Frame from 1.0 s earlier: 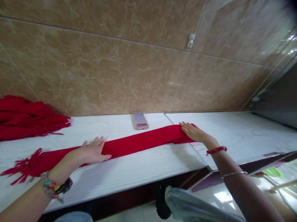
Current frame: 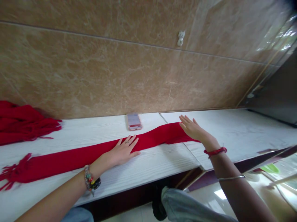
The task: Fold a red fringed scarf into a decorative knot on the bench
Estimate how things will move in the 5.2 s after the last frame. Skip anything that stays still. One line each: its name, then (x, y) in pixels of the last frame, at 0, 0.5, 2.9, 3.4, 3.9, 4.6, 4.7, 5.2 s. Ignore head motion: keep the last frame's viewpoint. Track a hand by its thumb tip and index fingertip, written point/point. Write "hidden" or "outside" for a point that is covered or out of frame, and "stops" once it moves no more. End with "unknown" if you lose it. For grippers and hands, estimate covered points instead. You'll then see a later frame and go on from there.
long red fringed scarf: (135, 142) (135, 142) (135, 142) (130, 145) (124, 149) (122, 150) (122, 150) (112, 152)
left hand: (140, 153)/(138, 140) (89, 168)/(92, 152) unknown
right hand: (179, 124)/(177, 117) (111, 156)/(110, 144) (89, 169)/(89, 155) stops

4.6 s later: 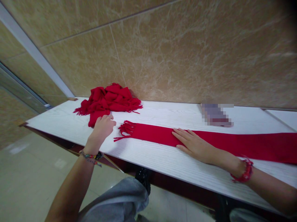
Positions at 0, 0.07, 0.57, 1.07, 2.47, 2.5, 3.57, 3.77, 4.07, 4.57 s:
left hand: (110, 124)/(116, 126) (115, 125)/(122, 128) (119, 126)/(124, 124) (113, 126)/(117, 127) (131, 128)/(131, 122) (127, 127)/(127, 122) (171, 138)/(172, 127) (174, 138)/(175, 129) (175, 137)/(177, 128) (184, 136)/(184, 126)

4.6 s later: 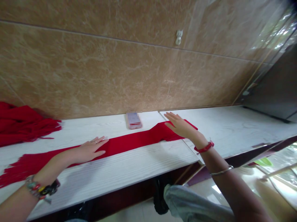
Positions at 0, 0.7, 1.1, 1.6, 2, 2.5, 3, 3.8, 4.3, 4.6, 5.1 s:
long red fringed scarf: (132, 141) (119, 144) (118, 144) (118, 143) (129, 124) (168, 128) (169, 128) (166, 130) (165, 129) (173, 123) (174, 129)
left hand: (104, 152)/(108, 140) (111, 143)/(114, 140) (114, 141)/(114, 142) (118, 138)/(117, 140) (131, 117)/(132, 118) (179, 115)/(178, 114) (176, 114)/(178, 113) (146, 133)/(147, 127) (146, 132)/(147, 132) (164, 99)/(168, 103) (170, 128)/(170, 119)
right hand: (164, 126)/(162, 118) (123, 152)/(120, 153) (122, 151)/(121, 152) (122, 147)/(121, 147) (136, 125)/(130, 121) (196, 119)/(187, 118) (197, 120)/(187, 116) (156, 142)/(149, 137) (152, 138)/(147, 137) unknown

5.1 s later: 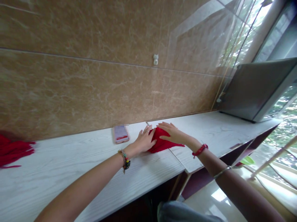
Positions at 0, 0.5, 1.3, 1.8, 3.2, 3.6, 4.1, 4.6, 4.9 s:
long red fringed scarf: (160, 141) (161, 140) (69, 168) (54, 166) (58, 168) (71, 170) (64, 171) (65, 172) (61, 174)
left hand: (156, 140)/(155, 130) (160, 151)/(161, 134) (63, 181)/(78, 158) (83, 175)/(86, 147) (32, 178)/(59, 157) (44, 187)/(69, 164) (63, 185)/(81, 162) (83, 180)/(90, 169) (73, 182)/(78, 175)
right hand: (162, 136)/(156, 127) (173, 145)/(161, 133) (101, 169)/(84, 158) (110, 152)/(106, 142) (124, 161)/(120, 154) (131, 161)/(129, 149) (127, 157)/(127, 149) (100, 174)/(103, 156) (106, 171)/(106, 155)

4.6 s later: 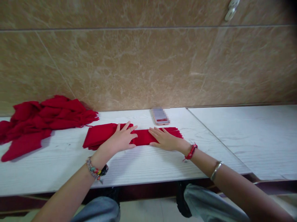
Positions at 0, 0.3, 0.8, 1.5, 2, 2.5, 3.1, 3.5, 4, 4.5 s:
long red fringed scarf: (132, 137) (130, 138) (129, 139) (141, 137) (137, 136) stops
left hand: (135, 146)/(138, 139) (128, 145)/(130, 141) (118, 144)/(121, 142) (135, 144)/(136, 131) (148, 144)/(150, 134) (150, 144)/(154, 140) (157, 145)/(159, 135) (150, 145)/(151, 135) (141, 144)/(140, 131) (109, 137)/(108, 122)
right hand: (149, 145)/(147, 131) (153, 145)/(150, 132) (167, 144)/(162, 133) (186, 135)/(179, 126) (184, 140)/(176, 133) (187, 136)/(180, 126) (167, 142)/(163, 131) (180, 141)/(177, 130) (162, 136)/(158, 126) (145, 135)/(143, 129)

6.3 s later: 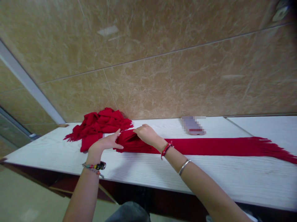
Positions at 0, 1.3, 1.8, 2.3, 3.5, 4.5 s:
long red fringed scarf: (174, 146) (180, 140) (192, 137) (183, 142) (197, 140) (196, 140)
left hand: (122, 147)/(122, 130) (140, 148)/(139, 131) (146, 146)/(143, 128) unknown
right hand: (138, 133)/(135, 134) (232, 131)/(218, 129) (254, 118)/(241, 115) (269, 139)/(252, 137) (271, 146)/(260, 146) (270, 149)/(259, 149)

